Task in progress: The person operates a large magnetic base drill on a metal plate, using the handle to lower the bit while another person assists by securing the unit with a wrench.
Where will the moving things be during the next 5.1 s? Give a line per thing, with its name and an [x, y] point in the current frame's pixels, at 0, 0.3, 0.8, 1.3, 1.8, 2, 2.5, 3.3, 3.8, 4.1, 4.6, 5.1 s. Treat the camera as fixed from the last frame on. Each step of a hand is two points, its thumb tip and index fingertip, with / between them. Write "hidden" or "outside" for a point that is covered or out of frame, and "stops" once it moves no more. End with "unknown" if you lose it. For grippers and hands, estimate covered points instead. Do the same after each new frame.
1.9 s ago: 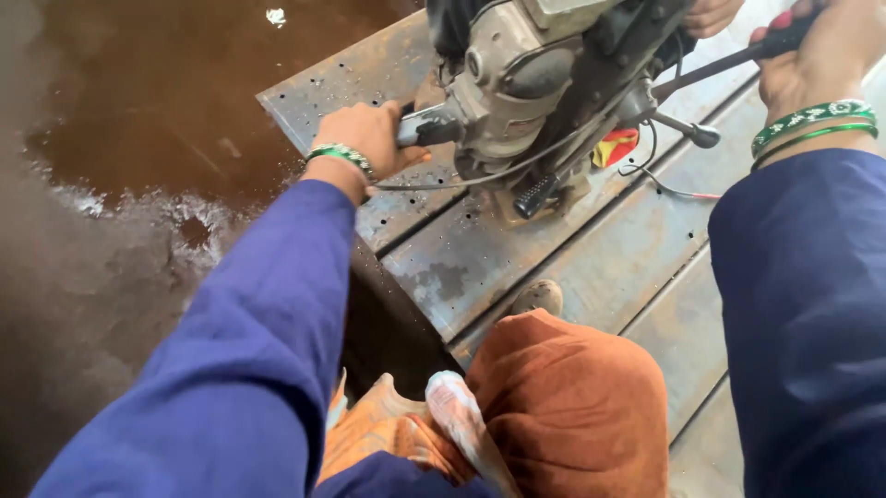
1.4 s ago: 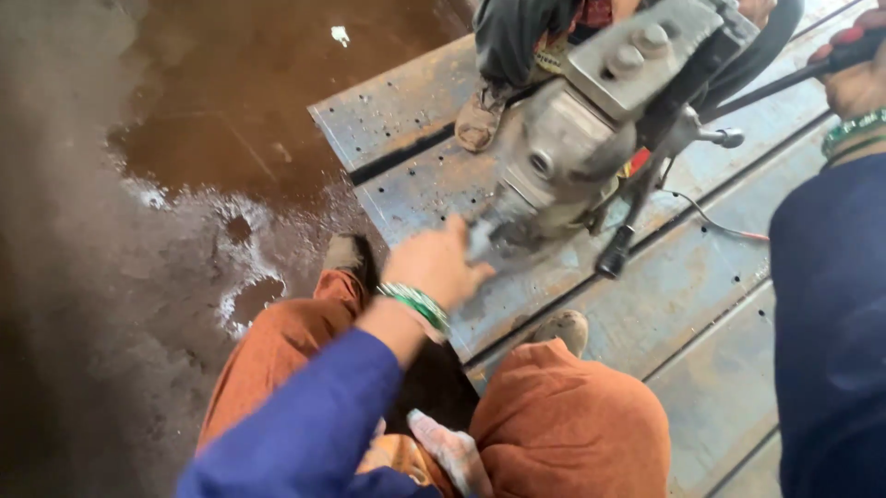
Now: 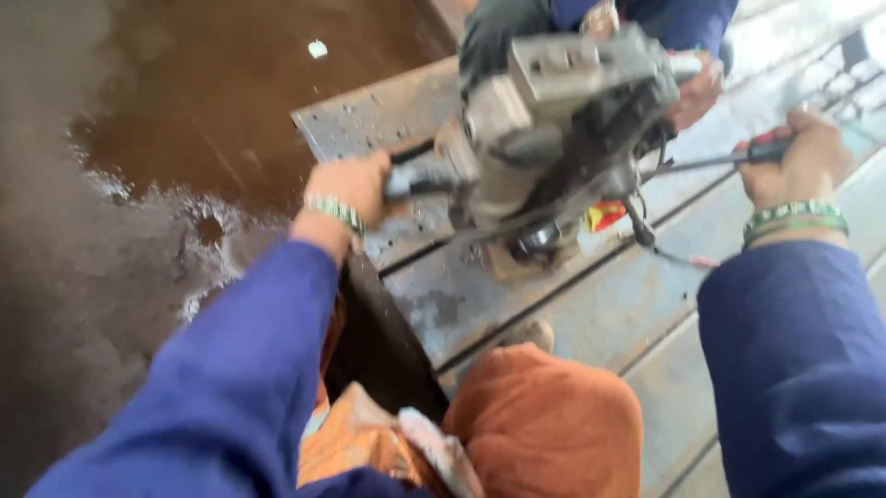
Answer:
grey magnetic base drill: [554, 138] [572, 168] [544, 152] [544, 153] [573, 158] [550, 152] [547, 164] [551, 160] [535, 175] [532, 167] [529, 172] [525, 177]
left hand: [402, 203]/[380, 174] [435, 299]/[400, 274] [395, 212]/[370, 185] [394, 224]/[363, 200] [418, 244]/[387, 217] [401, 221]/[373, 189] [400, 234]/[368, 204] [399, 220]/[367, 191] [394, 218]/[368, 188] [395, 232]/[370, 204] [393, 236]/[364, 214] [395, 233]/[365, 214]
right hand: [803, 112]/[792, 119] [821, 95]/[818, 106] [785, 119]/[776, 127] [793, 106]/[785, 114] [823, 120]/[815, 133] [801, 125]/[790, 131] [794, 128]/[784, 131] [797, 120]/[784, 129] [696, 147]/[715, 165] [677, 142]/[700, 167] [653, 173]/[671, 187] [633, 170]/[652, 190]

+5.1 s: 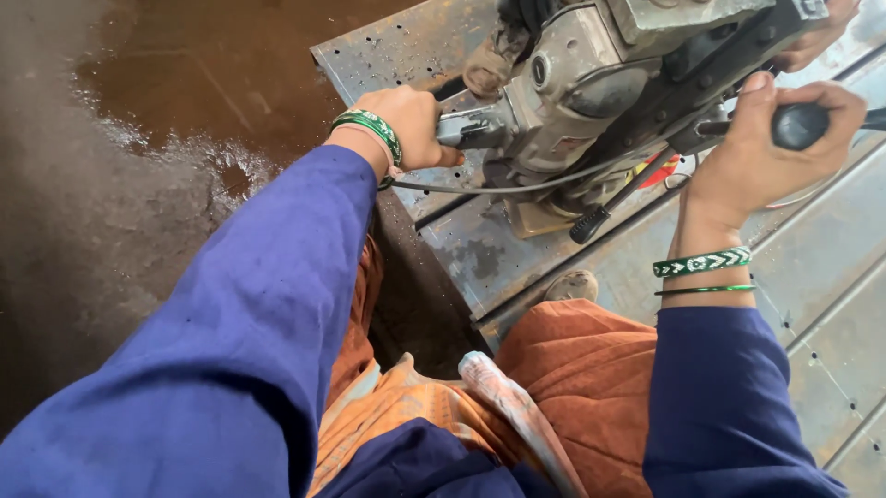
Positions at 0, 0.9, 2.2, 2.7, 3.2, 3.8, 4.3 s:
grey magnetic base drill: [623, 90] [629, 90] [650, 62] [635, 64] [622, 92] [610, 107] [603, 108]
right hand: [764, 77]/[790, 102] [765, 76]/[789, 98] [810, 91]/[838, 112] [806, 101]/[816, 122] [787, 82]/[787, 114] [721, 83]/[749, 111] [723, 85]/[748, 115]

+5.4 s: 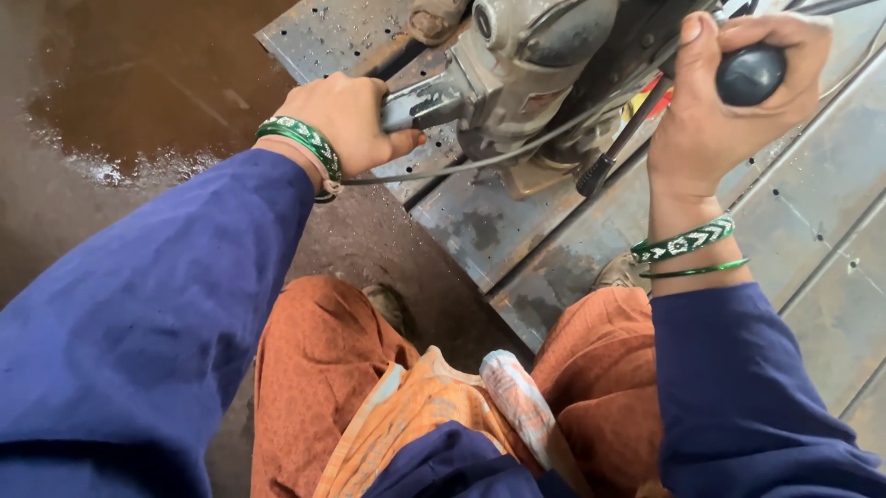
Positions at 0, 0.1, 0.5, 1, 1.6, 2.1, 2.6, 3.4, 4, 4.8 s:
right hand: [701, 14]/[738, 41] [695, 20]/[730, 49] [686, 26]/[721, 54] [682, 27]/[720, 55] [676, 29]/[711, 59] [673, 35]/[708, 62] [668, 33]/[705, 61] [663, 41]/[695, 67] [655, 49]/[690, 73] [652, 54]/[687, 76]

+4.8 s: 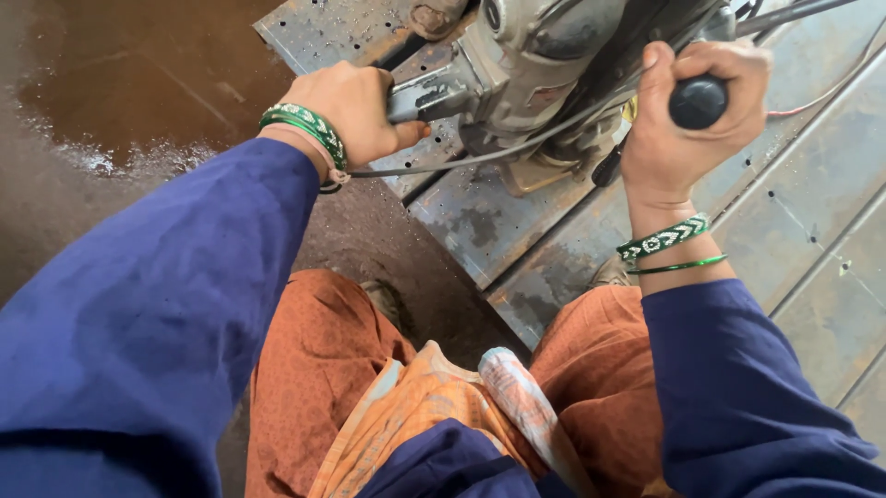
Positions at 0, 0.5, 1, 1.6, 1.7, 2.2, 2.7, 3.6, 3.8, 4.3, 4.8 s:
grey magnetic base drill: [570, 66] [576, 63] [574, 65] [575, 57] [577, 56] [582, 50] [594, 38] [573, 49] [574, 45] stops
right hand: [655, 48]/[689, 70] [651, 49]/[683, 75] [645, 50]/[677, 76] [640, 43]/[673, 69] [633, 49]/[668, 69] [629, 48]/[662, 69] [628, 43]/[659, 62] [632, 43]/[663, 66] [628, 44]/[661, 70] [623, 49]/[659, 69] [606, 58]/[633, 80]

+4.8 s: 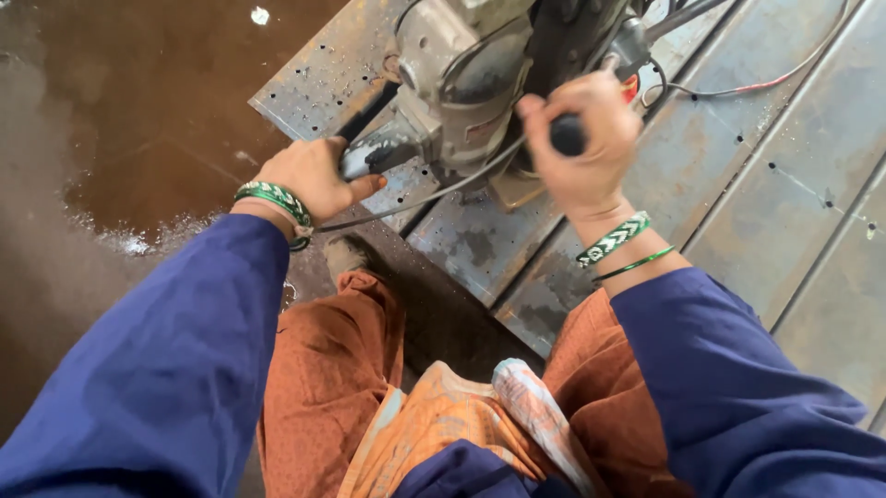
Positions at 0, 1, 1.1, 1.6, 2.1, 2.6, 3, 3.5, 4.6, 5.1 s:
grey magnetic base drill: [498, 86] [509, 36] [510, 22] [564, 40] [527, 25] [567, 50] [536, 28] [548, 51] [545, 58] [540, 60]
left hand: [379, 185]/[344, 172] [372, 125]/[324, 103] [369, 105]/[320, 81] [448, 220]/[398, 206] [370, 137]/[326, 114] [448, 220]/[392, 213] [391, 146]/[334, 129] [403, 192]/[347, 184] [396, 192]/[344, 174] [393, 194]/[346, 177]
right hand: [527, 100]/[553, 117] outside outside outside outside outside outside outside outside outside

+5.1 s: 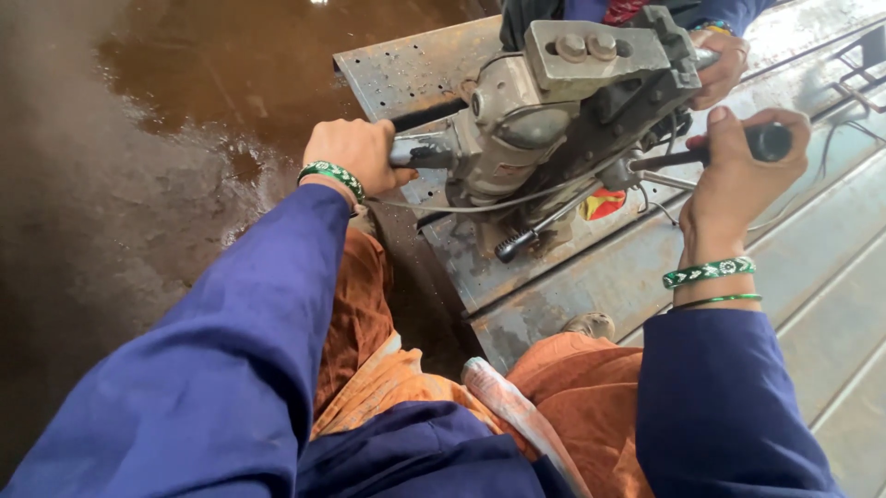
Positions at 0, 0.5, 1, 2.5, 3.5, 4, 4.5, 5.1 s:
grey magnetic base drill: [568, 125] [573, 126] [571, 119] [553, 147] [547, 148] [552, 146] [544, 141] [541, 156]
left hand: [413, 180]/[380, 151] [417, 186]/[377, 156] [421, 185]/[383, 167] [423, 185]/[374, 166] [421, 182]/[371, 163] [420, 182]/[371, 168] [444, 185]/[404, 161] [443, 180]/[407, 157]
right hand: [716, 119]/[746, 124] [625, 135]/[651, 151] [644, 150]/[663, 159] [601, 161]/[620, 169] [592, 151]/[611, 170] stops

